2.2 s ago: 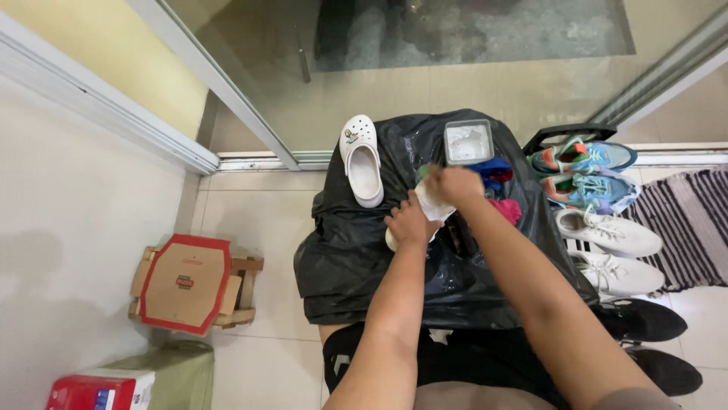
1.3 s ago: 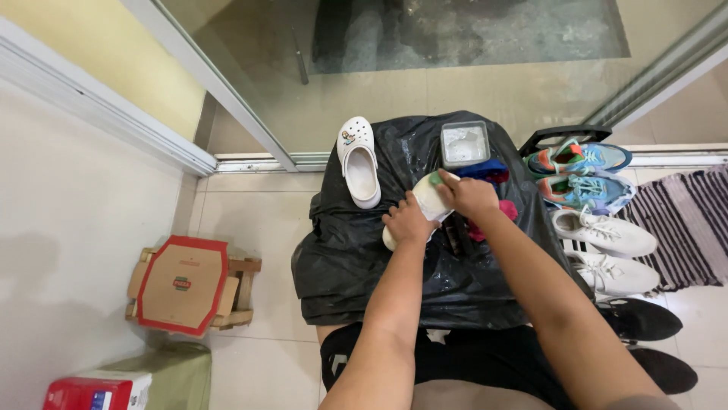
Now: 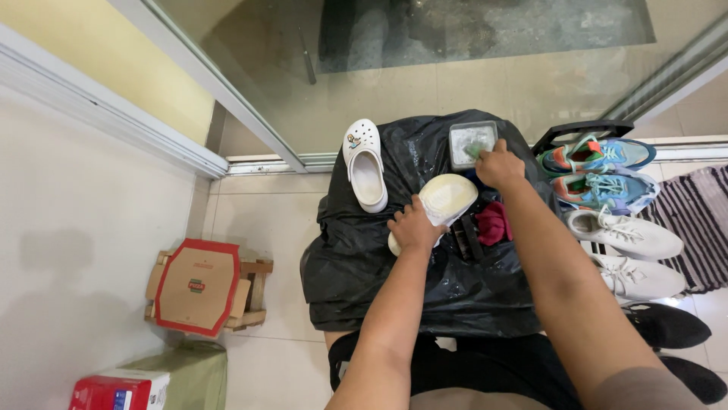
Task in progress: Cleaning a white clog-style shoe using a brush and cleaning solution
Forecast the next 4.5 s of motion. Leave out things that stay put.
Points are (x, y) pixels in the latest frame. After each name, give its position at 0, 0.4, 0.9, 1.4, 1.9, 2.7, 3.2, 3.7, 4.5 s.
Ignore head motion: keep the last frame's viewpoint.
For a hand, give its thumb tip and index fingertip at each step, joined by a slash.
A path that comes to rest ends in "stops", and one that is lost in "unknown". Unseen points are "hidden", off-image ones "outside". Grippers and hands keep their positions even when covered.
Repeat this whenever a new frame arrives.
green scrub brush: (475, 151) (468, 150) (478, 141) (478, 149) (478, 147) (454, 180) (443, 194) (470, 184) (445, 193)
left hand: (445, 227)/(414, 198) (445, 227)/(414, 198) (445, 226)/(414, 198) (444, 223)/(414, 196) (445, 224)/(414, 195) (445, 222)/(417, 193) (439, 218)/(417, 193) (436, 217)/(420, 193) (433, 215)/(422, 191)
right hand: (478, 161)/(482, 157) (479, 160)/(474, 148) (487, 166)/(487, 145) (485, 174)/(487, 153) (490, 165)/(485, 155) (466, 198)/(466, 194) (458, 214)/(459, 209) (481, 201)/(480, 192) (459, 210)/(461, 207)

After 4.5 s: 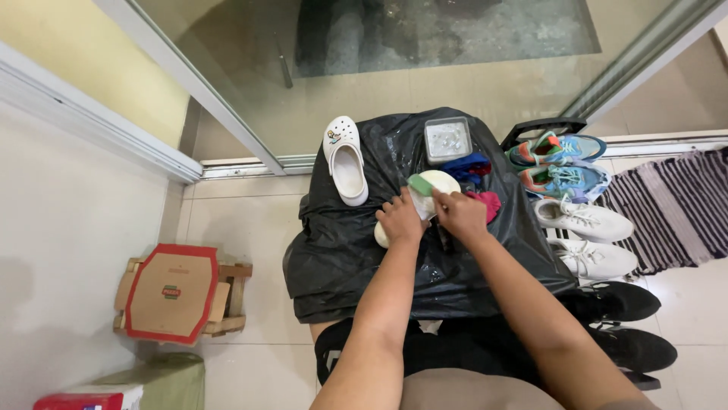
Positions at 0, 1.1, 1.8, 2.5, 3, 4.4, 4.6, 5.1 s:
green scrub brush: (423, 187) (445, 180) (427, 194) (439, 188) (434, 188) (428, 193) (452, 178) (425, 192)
right hand: (437, 202)/(438, 199) (454, 195)/(458, 193) (443, 210)/(440, 202) (450, 201)/(455, 203) (445, 205)/(447, 202) (443, 212)/(439, 198) (460, 199)/(461, 186) (440, 212)/(436, 198)

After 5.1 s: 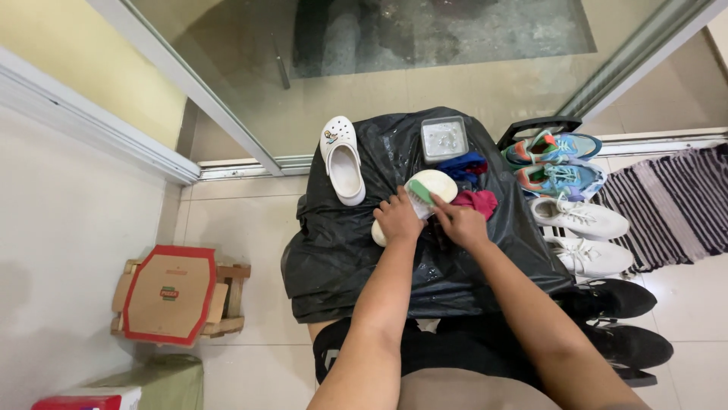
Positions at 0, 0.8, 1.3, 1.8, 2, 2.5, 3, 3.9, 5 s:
green scrub brush: (422, 192) (446, 178) (431, 183) (434, 178) (422, 181) (441, 174) (445, 174) (455, 179) (428, 200)
right hand: (437, 212)/(433, 198) (453, 196)/(454, 184) (443, 199)/(441, 189) (445, 192)/(447, 187) (438, 194)/(435, 186) (451, 186)/(452, 181) (453, 186)/(455, 179) (462, 194)/(465, 185) (439, 215)/(435, 198)

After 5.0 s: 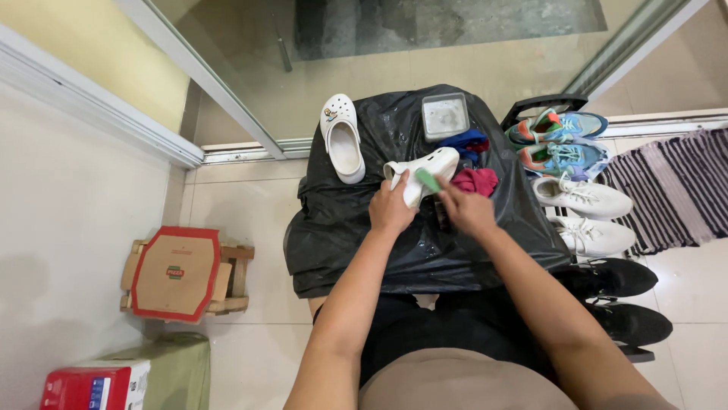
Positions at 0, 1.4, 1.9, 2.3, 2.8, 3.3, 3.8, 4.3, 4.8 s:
white clog shoe: (421, 177) (426, 178) (418, 182) (418, 184) (423, 177) (429, 170) (430, 172) (433, 156) (435, 152)
green scrub brush: (430, 181) (419, 197) (440, 181) (416, 203) (446, 182) (450, 176) (451, 183) (436, 187) (464, 159)
left hand: (418, 210)/(406, 170) (416, 207)/(404, 162) (408, 217)/(385, 176) (404, 229)/(375, 185) (417, 216)/(403, 190) (418, 205)/(412, 179) (420, 209)/(422, 180) (423, 198)/(426, 172) (425, 192)/(421, 168)
right hand: (441, 195)/(437, 179) (431, 210)/(428, 197) (450, 196)/(449, 178) (430, 214)/(425, 199) (452, 190)/(454, 178) (450, 178)/(464, 179) (447, 186)/(461, 175) (431, 195)/(453, 184) (457, 166)/(485, 162)

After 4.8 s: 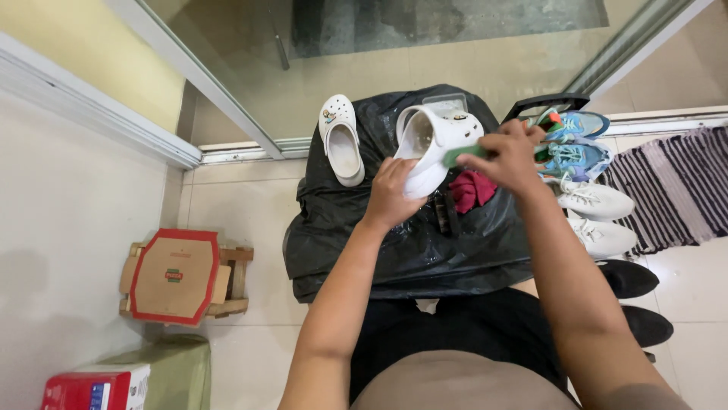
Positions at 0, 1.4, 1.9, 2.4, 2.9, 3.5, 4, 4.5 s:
white clog shoe: (435, 148) (441, 130) (442, 133) (442, 134) (439, 134) (416, 142) (408, 163) (431, 165)
green scrub brush: (464, 155) (483, 136) (528, 103) (522, 104) (472, 136) (513, 132) (456, 161) (453, 161)
left hand: (425, 189)/(421, 164) (437, 186)/(405, 166) (437, 192)/(404, 167) (436, 193)/(403, 168) (434, 185)/(402, 161) (413, 182)/(381, 156) (434, 189)/(417, 154) (438, 200)/(430, 154)
right hand: (457, 162)/(486, 158) (469, 140)/(499, 156) (526, 109)/(535, 146) (514, 111)/(525, 153) (466, 143)/(486, 168) (506, 141)/(507, 155) (436, 180)/(445, 156) (442, 179)/(446, 160)

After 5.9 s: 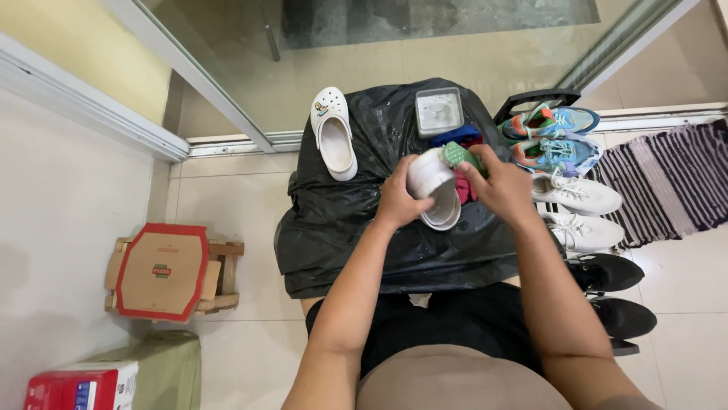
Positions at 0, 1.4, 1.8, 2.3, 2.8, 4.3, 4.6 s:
white clog shoe: (435, 186) (438, 177) (439, 180) (448, 173) (440, 169) (445, 175) (447, 174)
green scrub brush: (461, 157) (469, 162) (471, 160) (493, 147) (460, 161) (478, 154) (487, 151)
left hand: (433, 201)/(420, 157) (448, 181)/(444, 147) (444, 180)/(446, 146) (441, 184)/(442, 142) (434, 177)/(428, 148) (449, 184)/(430, 163) (449, 184)/(433, 164)
right hand: (464, 165)/(471, 154) (462, 161)/(476, 144) (463, 160)/(476, 139) (488, 146)/(498, 130) (454, 162)/(467, 142) (472, 154)/(476, 140) (481, 150)/(484, 139)

